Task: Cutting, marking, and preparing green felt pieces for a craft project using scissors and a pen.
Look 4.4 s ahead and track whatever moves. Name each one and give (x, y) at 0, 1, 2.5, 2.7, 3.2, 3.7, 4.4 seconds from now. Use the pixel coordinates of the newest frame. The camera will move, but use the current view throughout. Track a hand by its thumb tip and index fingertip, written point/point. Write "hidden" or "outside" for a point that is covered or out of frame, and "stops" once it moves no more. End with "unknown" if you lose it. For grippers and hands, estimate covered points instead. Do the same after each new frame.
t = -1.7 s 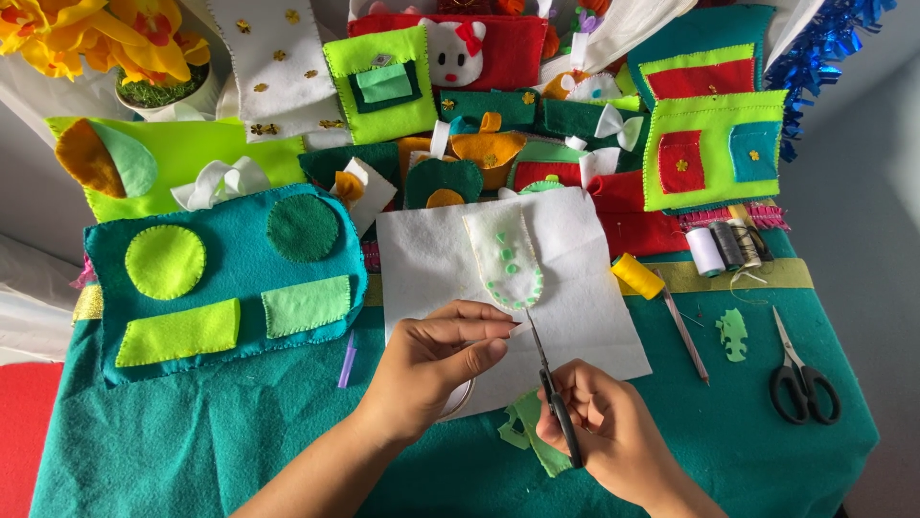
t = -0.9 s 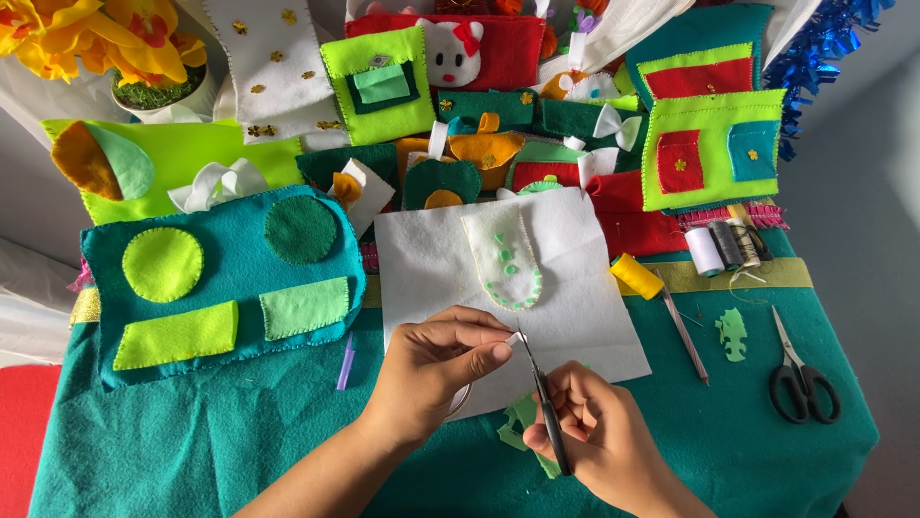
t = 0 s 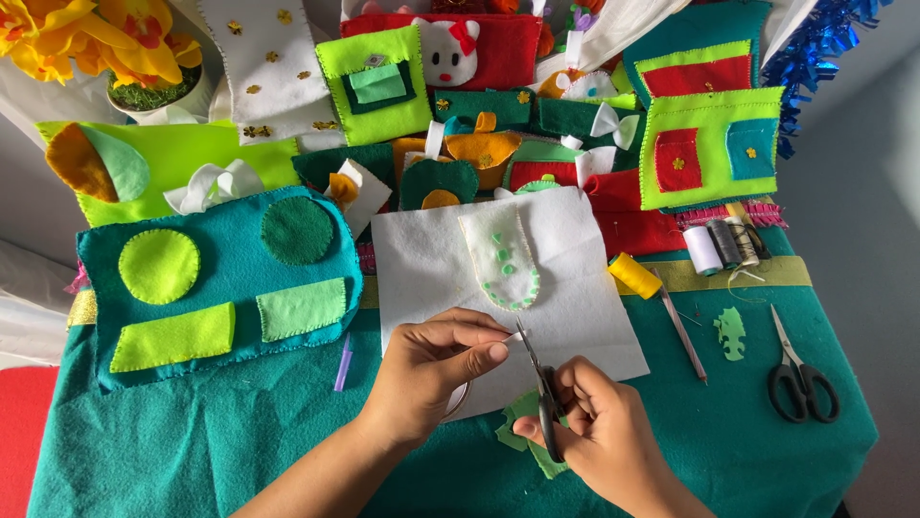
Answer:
black-handled scissors: (542, 386) (544, 399) (618, 361) (623, 346) (614, 338) (603, 341) (543, 416)
small white tape piece: (515, 337) (509, 330) (524, 342) (536, 354) (530, 350) (513, 368) (528, 351)
left hand: (505, 354)/(507, 341) (497, 344)/(500, 335) (508, 358)/(513, 346) (517, 371)/(522, 356) (523, 371)/(513, 316) (509, 362)/(500, 385) (512, 357)/(515, 380)
right hand: (516, 427)/(558, 411) (538, 432)/(539, 425) (564, 397)/(577, 372) (562, 374)/(588, 344) (552, 362)/(579, 337) (541, 374)/(566, 343) (540, 445)/(529, 443)

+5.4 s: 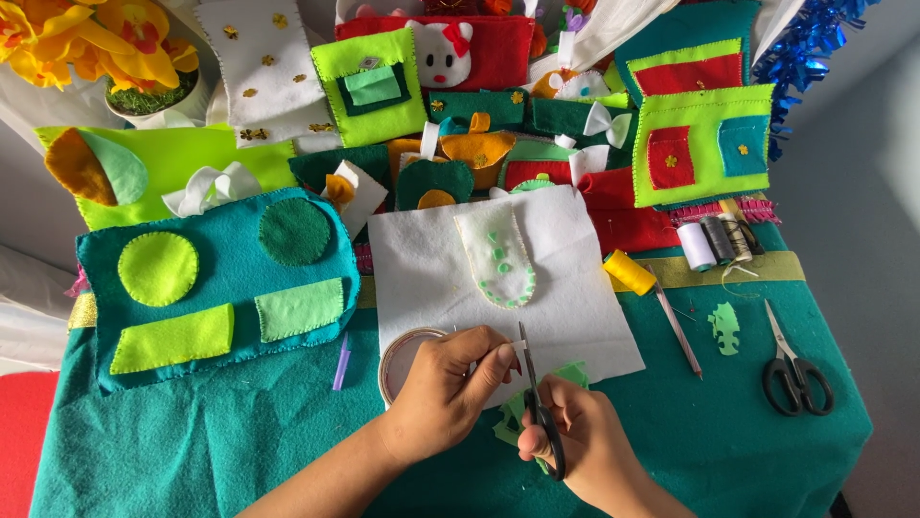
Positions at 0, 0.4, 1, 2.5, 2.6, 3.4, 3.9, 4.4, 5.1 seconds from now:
black-handled scissors: (536, 400) (538, 402) (594, 389) (581, 402) stops
small white tape piece: (516, 347) (518, 351) (504, 334) hidden hidden (461, 230) (465, 233) (427, 219) (435, 228)
left hand: (509, 350)/(514, 372) (511, 355)/(514, 381) (508, 351)/(517, 362) (520, 362)/(498, 308) (509, 338)/(490, 286) (483, 291)/(474, 239) (479, 295)/(476, 245) (492, 268)/(450, 226) (489, 277)/(454, 233)
right hand: (516, 435)/(533, 429) (510, 436)/(534, 427) (593, 443)/(607, 361) (551, 292)/(551, 294) (531, 260)/(535, 244) (509, 257)/(506, 218) (507, 250)/(505, 215) (507, 266)/(504, 261) (516, 263)/(511, 270)

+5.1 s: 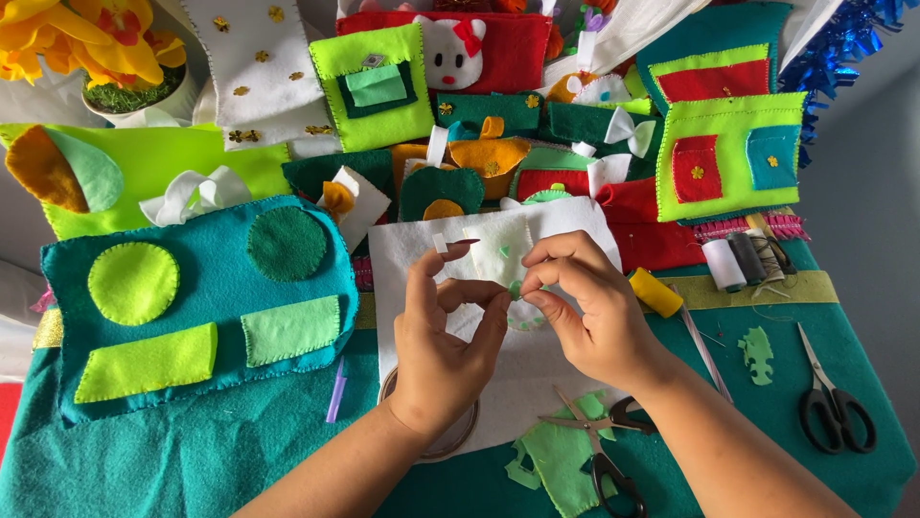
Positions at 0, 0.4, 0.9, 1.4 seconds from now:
small white tape piece: (440, 245) (463, 255) stops
left hand: (500, 300)/(462, 251) (510, 307)/(479, 262) (509, 306)/(473, 258) (507, 305)/(481, 258)
right hand: (531, 285)/(526, 293) (529, 292)/(526, 291) (526, 293)/(527, 288) (525, 290)/(537, 265)

